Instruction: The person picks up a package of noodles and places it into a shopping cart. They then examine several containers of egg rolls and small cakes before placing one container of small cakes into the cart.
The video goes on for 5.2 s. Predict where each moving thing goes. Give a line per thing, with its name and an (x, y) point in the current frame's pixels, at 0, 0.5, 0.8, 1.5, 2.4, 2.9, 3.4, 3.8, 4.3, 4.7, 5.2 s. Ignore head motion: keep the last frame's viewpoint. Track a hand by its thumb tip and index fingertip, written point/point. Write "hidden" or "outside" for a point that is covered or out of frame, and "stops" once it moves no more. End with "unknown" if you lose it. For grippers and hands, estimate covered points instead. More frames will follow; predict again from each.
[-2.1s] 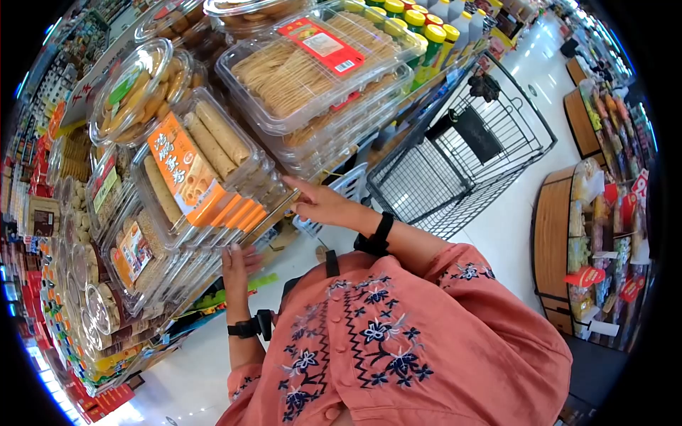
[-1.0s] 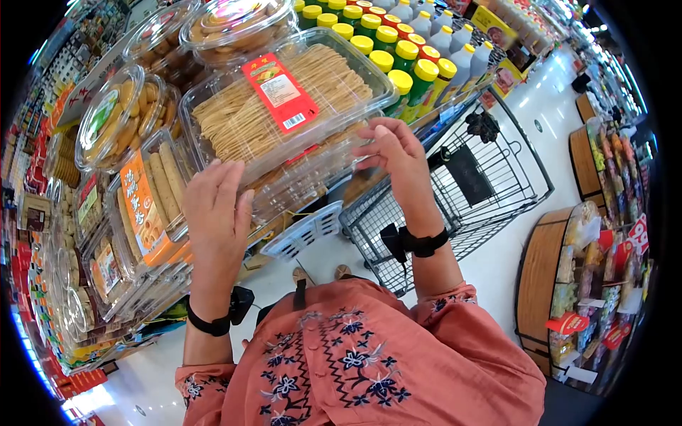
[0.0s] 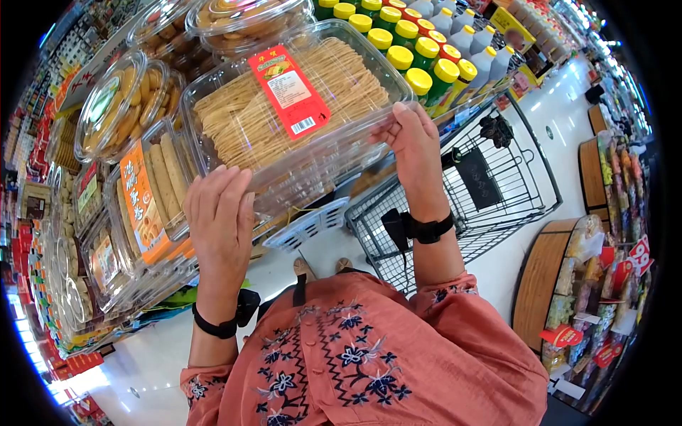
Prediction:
left hand: (247, 197)/(247, 175) (248, 200)/(248, 178) (247, 202)/(246, 180) (256, 229)/(246, 199) (161, 311)/(154, 302) (149, 308)/(143, 301) (150, 303)/(153, 295) (143, 305)/(149, 296) (158, 308)/(166, 303) (174, 311)/(175, 290) (187, 293)/(180, 266)
right hand: (403, 105)/(391, 109) (403, 105)/(389, 113) (405, 112)/(392, 123) (406, 147)/(395, 157) (222, 289)/(219, 279) (197, 293)/(197, 273) (190, 290)/(193, 268) (193, 284)/(198, 269) (201, 280)/(198, 264) (200, 283)/(199, 266) (212, 259)/(213, 258)

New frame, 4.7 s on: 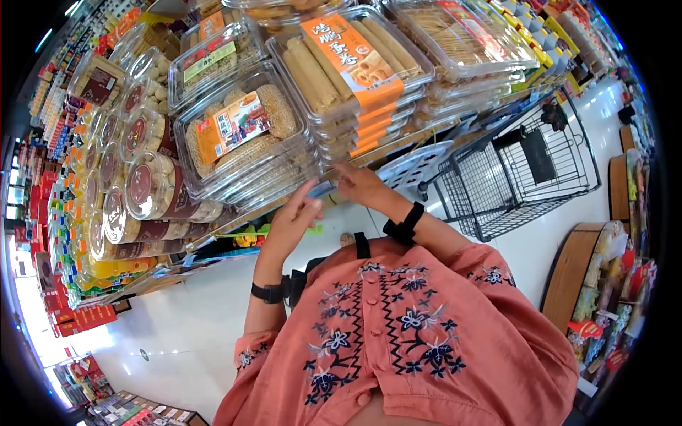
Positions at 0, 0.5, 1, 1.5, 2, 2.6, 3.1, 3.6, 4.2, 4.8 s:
left hand: (316, 203)/(314, 183) (336, 184)/(320, 159) (339, 182)/(318, 158) (339, 180)/(318, 158) (347, 178)/(322, 154) (353, 158)/(316, 151) (345, 150)/(321, 151) (353, 145)/(338, 144) (349, 147)/(343, 151) (346, 147)/(339, 146)
right hand: (339, 184)/(336, 167) (362, 156)/(357, 159) (398, 135)/(396, 135) (401, 131)/(398, 134) (404, 129)/(399, 133) (483, 126)/(474, 129) (500, 106)/(491, 110) (494, 103)/(489, 105) (493, 102)/(488, 104) (468, 125)/(464, 129)

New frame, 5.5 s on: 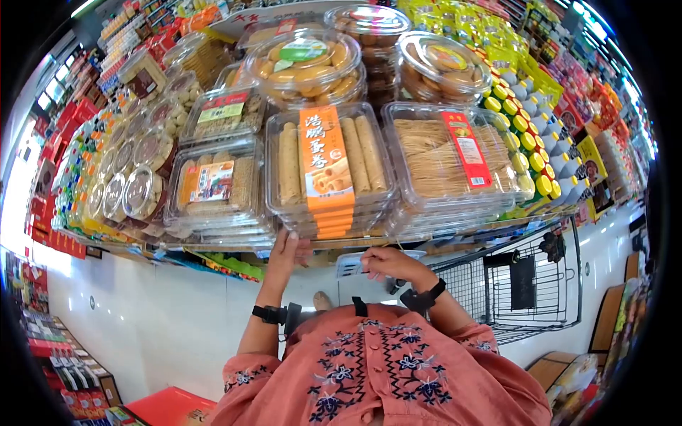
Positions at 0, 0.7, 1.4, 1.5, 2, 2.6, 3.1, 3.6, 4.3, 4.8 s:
left hand: (294, 234)/(295, 225) (203, 254)/(204, 247) (203, 239)/(212, 240) (204, 239)/(213, 241) (206, 239)/(215, 241) (205, 237)/(212, 238) (205, 237)/(213, 238) (207, 239)/(213, 239) (206, 239)/(211, 235) (164, 236)/(161, 223)
right hand: (366, 263)/(364, 264) (285, 265)/(286, 245) (275, 249)/(281, 237) (276, 246)/(280, 237) (277, 239)/(274, 241) (277, 237)/(273, 239) (281, 237)/(274, 237) (279, 241)/(279, 238) (276, 246)/(280, 237) (252, 263)/(250, 246)

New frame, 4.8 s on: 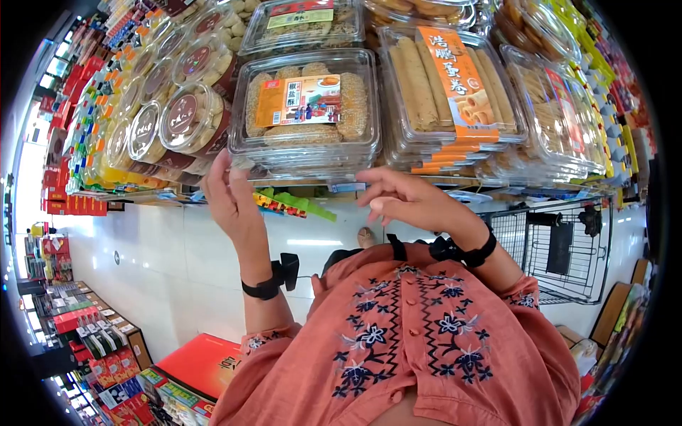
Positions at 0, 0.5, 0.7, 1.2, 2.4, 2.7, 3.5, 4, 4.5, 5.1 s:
left hand: (235, 172)/(226, 154) (230, 155)/(227, 145) (234, 151)/(233, 143) (233, 151)/(236, 141) (229, 149)/(239, 145) (229, 146)/(247, 151) (237, 184)/(254, 185) (470, 177)/(467, 178) (549, 175)/(534, 155) (557, 168)/(546, 161)
right hand: (376, 204)/(360, 181) (385, 200)/(385, 148) (383, 195)/(386, 141) (392, 188)/(384, 138) (385, 187)/(382, 141) (386, 184)/(380, 139) (403, 192)/(391, 164) (517, 225)/(502, 213) (593, 249)/(586, 239) (614, 223)/(608, 208)

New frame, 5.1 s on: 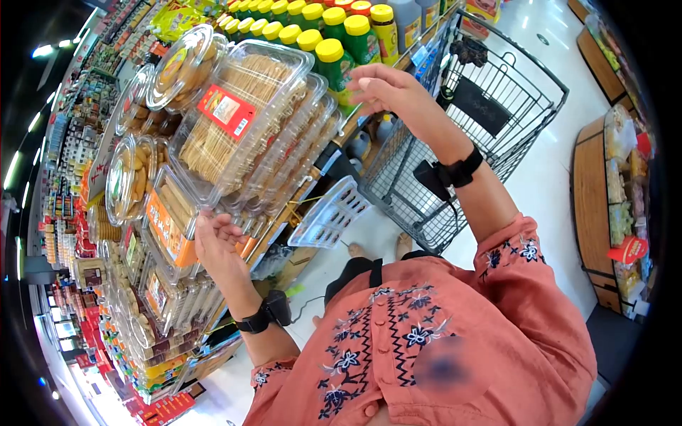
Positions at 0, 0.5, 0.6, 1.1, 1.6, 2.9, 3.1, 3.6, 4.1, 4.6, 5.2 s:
clear noodle box with red label: (234, 115) (237, 115) (236, 113) (237, 115) (285, 107) (444, 154) (449, 149) (449, 149) (450, 146) (450, 102) hidden
clear noodle box with red label: (275, 147) (275, 147) (275, 147) (275, 147) (275, 147) (275, 147) (275, 147) (275, 147) (275, 147) (275, 147) (257, 130)
left hand: (199, 219)/(211, 208) (187, 207)/(207, 206) (186, 202)/(207, 203) (193, 199)/(210, 203) (213, 204)/(221, 191) (408, 139)/(405, 139) (417, 133)/(414, 134) (419, 136)/(418, 136) (422, 137)/(418, 134) (377, 130)/(377, 120) (232, 206)/(228, 203)
right hand: (366, 80)/(352, 77) (295, 49)/(299, 59) (289, 47)/(297, 56) (288, 42)/(292, 50) (413, 48)/(414, 51) (475, 173)/(481, 182) (477, 171)/(483, 180) (471, 170)/(476, 177) (466, 167)/(474, 172) (416, 88)/(409, 91) (309, 82)/(319, 88)

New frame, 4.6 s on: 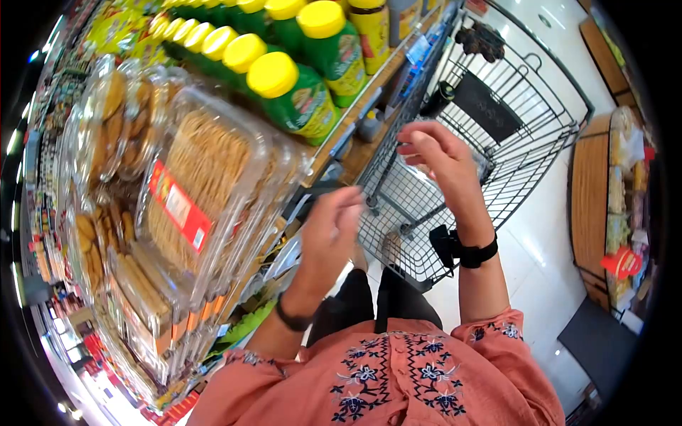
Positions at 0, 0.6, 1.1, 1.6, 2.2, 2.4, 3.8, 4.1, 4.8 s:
clear noodle box with red label: (197, 192) (190, 211) (186, 215) (324, 230) (466, 163) (455, 161) (448, 164) stops
clear noodle box with red label: (247, 213) (247, 213) (247, 213) (247, 213) (247, 213) (247, 213) (247, 213) (222, 200) (210, 196)
left hand: (353, 211)/(354, 190) (186, 320)/(182, 304) (179, 327)/(188, 311) (252, 332)/(246, 299) (412, 150)/(412, 153) (409, 147)/(409, 149) (302, 247)/(306, 238) (208, 300)/(212, 291) (218, 301)/(225, 289)
right hand: (419, 134)/(406, 132) (238, 155)/(257, 156) (245, 185)/(266, 186) (477, 252)/(485, 253) (501, 209)/(501, 211) (484, 197)/(486, 200) (394, 165)/(383, 160) (272, 160)/(283, 160) (265, 185)/(280, 181)

